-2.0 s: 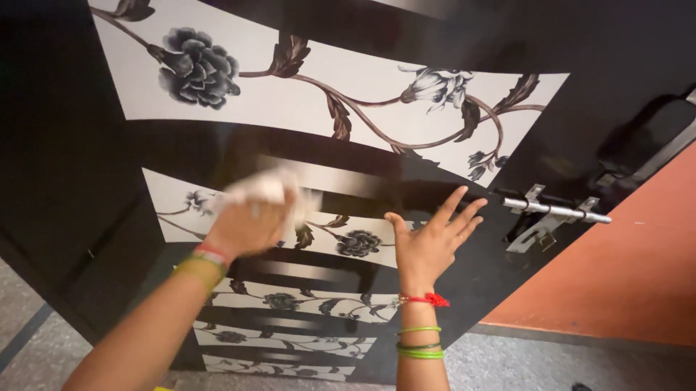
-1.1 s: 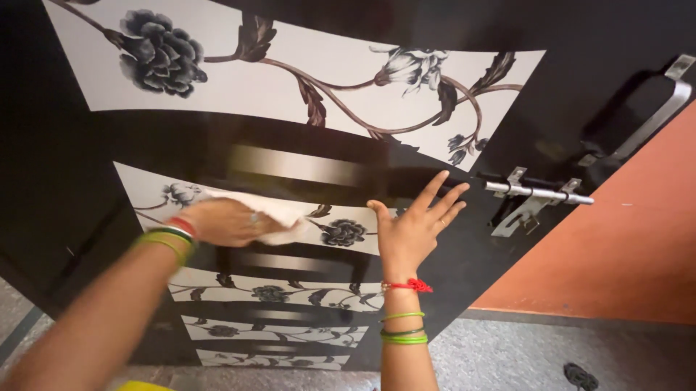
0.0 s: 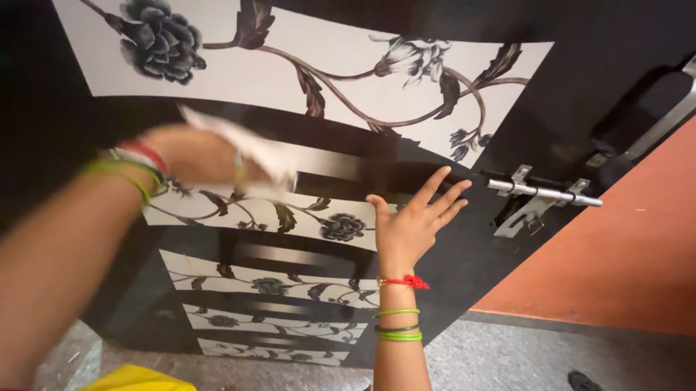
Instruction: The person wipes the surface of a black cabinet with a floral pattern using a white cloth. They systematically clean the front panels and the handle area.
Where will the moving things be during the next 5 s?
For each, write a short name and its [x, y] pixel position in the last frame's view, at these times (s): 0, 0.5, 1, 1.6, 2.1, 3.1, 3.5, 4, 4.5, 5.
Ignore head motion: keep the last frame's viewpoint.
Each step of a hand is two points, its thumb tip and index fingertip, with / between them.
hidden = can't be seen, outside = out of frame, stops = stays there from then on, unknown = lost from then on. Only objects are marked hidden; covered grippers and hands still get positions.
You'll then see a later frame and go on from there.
white cloth: [241, 147] [384, 159] [290, 36] [250, 213] outside [296, 201] [91, 137] [246, 165] [268, 157] [311, 194]
left hand: [237, 172]/[249, 177] [386, 180]/[406, 154] [281, 60]/[294, 6] [237, 224]/[255, 220] [205, 14]/outside [288, 227]/[298, 203] [156, 150]/[104, 123] [266, 206]/[255, 171] [303, 200]/[273, 145] [314, 233]/[319, 186]
right hand: [366, 196]/[449, 165] [431, 190]/[460, 170] [425, 182]/[455, 171] [385, 194]/[451, 173] [375, 196]/[451, 169] [368, 197]/[440, 170] [370, 198]/[443, 171] [370, 196]/[443, 169] [376, 199]/[450, 171] [378, 199]/[454, 166]

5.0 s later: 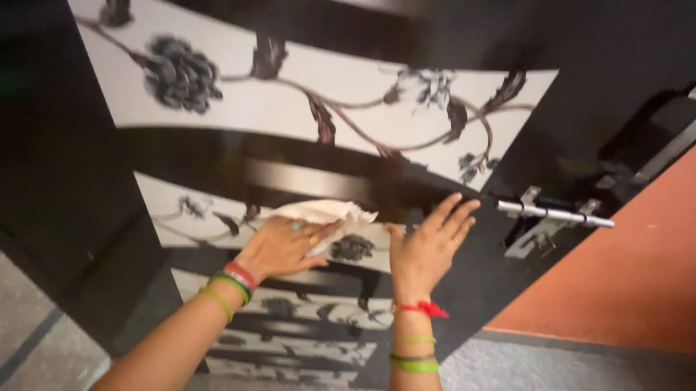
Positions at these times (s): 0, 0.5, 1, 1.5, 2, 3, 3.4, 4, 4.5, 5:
white cloth: [321, 220] [239, 171] [109, 164] [306, 237] [149, 215] [355, 198] [350, 191] [261, 244] [381, 212] [432, 237]
left hand: [323, 258]/[329, 213] [273, 220]/[264, 167] [170, 186]/[129, 160] [306, 276]/[304, 228] [199, 230]/[159, 209] [246, 211]/[209, 166] [225, 200]/[188, 161] [227, 197]/[193, 155] [237, 198]/[208, 157] [242, 199]/[223, 164]
right hand: [385, 228]/[458, 198] [380, 232]/[451, 203] [383, 232]/[455, 203] [383, 233]/[456, 203] [381, 229]/[452, 199] [314, 241]/[332, 208] [325, 228]/[337, 195] [248, 289]/[244, 250] [342, 246]/[366, 224] [396, 247]/[421, 238]

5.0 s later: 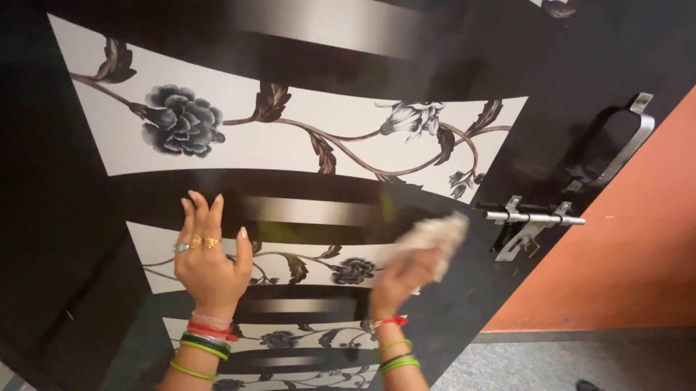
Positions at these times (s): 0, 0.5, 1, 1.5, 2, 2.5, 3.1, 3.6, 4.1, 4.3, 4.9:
white cloth: [430, 244] [285, 289] [459, 249] [302, 247] [346, 228] [396, 210] [254, 294] [435, 211] [358, 267] [423, 275] [386, 218]
right hand: [395, 258]/[419, 247] [283, 314]/[285, 287] [426, 249]/[464, 244] [310, 270]/[300, 241] [322, 259]/[333, 238] [365, 236]/[391, 216] [246, 333]/[233, 298] [380, 230]/[423, 210] [340, 283]/[347, 269] [386, 272]/[415, 266] [360, 238]/[381, 216]

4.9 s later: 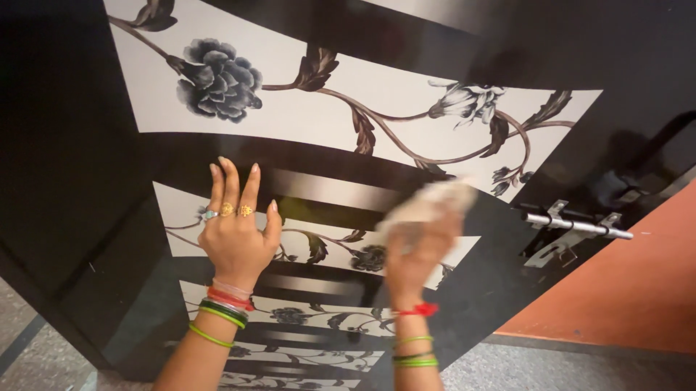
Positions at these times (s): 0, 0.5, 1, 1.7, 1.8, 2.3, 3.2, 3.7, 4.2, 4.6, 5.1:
white cloth: [427, 212] [331, 213] [137, 139] [149, 160] [76, 171] [328, 258] [202, 152] [359, 264] [244, 215] [253, 239] [344, 280]
left hand: [271, 202]/[257, 166] [350, 279]/[347, 255] [222, 194]/[179, 151] [215, 190]/[159, 168] [174, 182]/[102, 170] [324, 292]/[317, 259] [262, 201]/[220, 162] [344, 285]/[345, 255] [279, 259]/[258, 225] [272, 270]/[261, 249] [332, 307]/[331, 281]
right hand: [397, 230]/[423, 209] [356, 250]/[349, 213] [406, 226]/[447, 199] [378, 237]/[453, 200] [378, 236]/[453, 199] [380, 236]/[454, 199] [390, 244]/[479, 212] [396, 248]/[477, 208] [395, 250]/[477, 208] stops

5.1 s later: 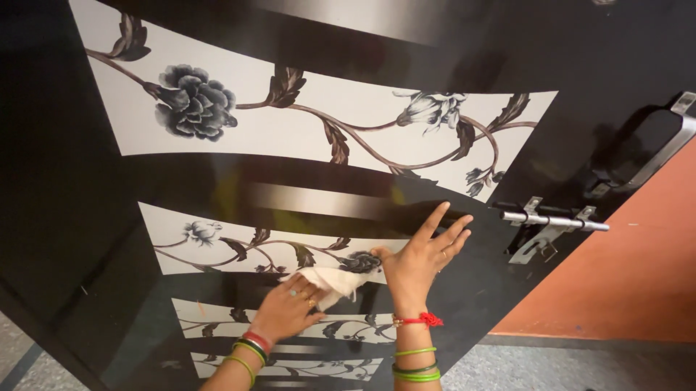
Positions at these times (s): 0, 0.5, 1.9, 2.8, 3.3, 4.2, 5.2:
white cloth: [332, 282] [150, 209] [366, 194] [482, 236] [379, 219] [458, 235] [464, 223]
left hand: [320, 308]/[319, 283] [225, 232]/[180, 211] [280, 245]/[229, 201] [292, 246]/[236, 197] [291, 246]/[236, 196] [295, 249]/[235, 198] [290, 250]/[230, 199]
right hand: [372, 250]/[447, 205] [372, 248]/[450, 204] [337, 239]/[354, 209] [436, 231]/[482, 230] [357, 244]/[367, 222] [422, 239]/[462, 232] [428, 233]/[465, 220]

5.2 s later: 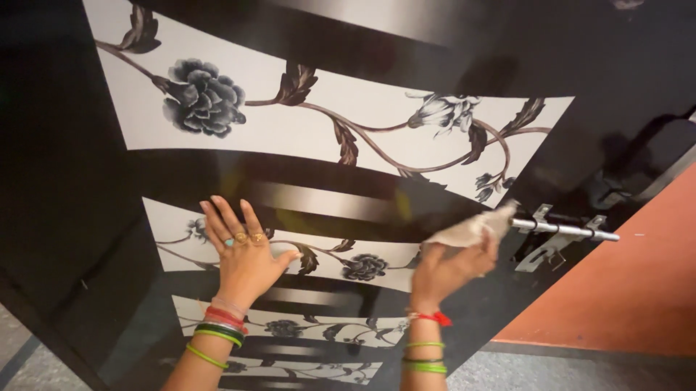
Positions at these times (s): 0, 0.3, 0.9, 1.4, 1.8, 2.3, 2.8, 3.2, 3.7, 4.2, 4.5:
white cloth: [476, 228] [288, 231] [371, 208] [506, 256] [318, 228] [448, 220] [401, 207] [331, 206] [107, 185] [324, 239] [120, 190]
left hand: [297, 251]/[239, 199] [290, 247]/[241, 200] [295, 252]/[239, 200] [298, 251]/[240, 198] [297, 252]/[239, 200] [297, 252]/[239, 199] [292, 247]/[245, 203] [338, 302]/[331, 263] [216, 205]/[172, 183] [324, 264]/[324, 244] [168, 218]/[138, 200]
right hand: [439, 238]/[477, 225] [303, 268]/[299, 233] [340, 248]/[357, 221] [480, 249]/[510, 243] [327, 257]/[328, 230] [405, 237]/[444, 219] [375, 238]/[394, 210] [338, 250]/[345, 211] [392, 231]/[447, 216] [388, 240]/[435, 218] [386, 236]/[438, 219]

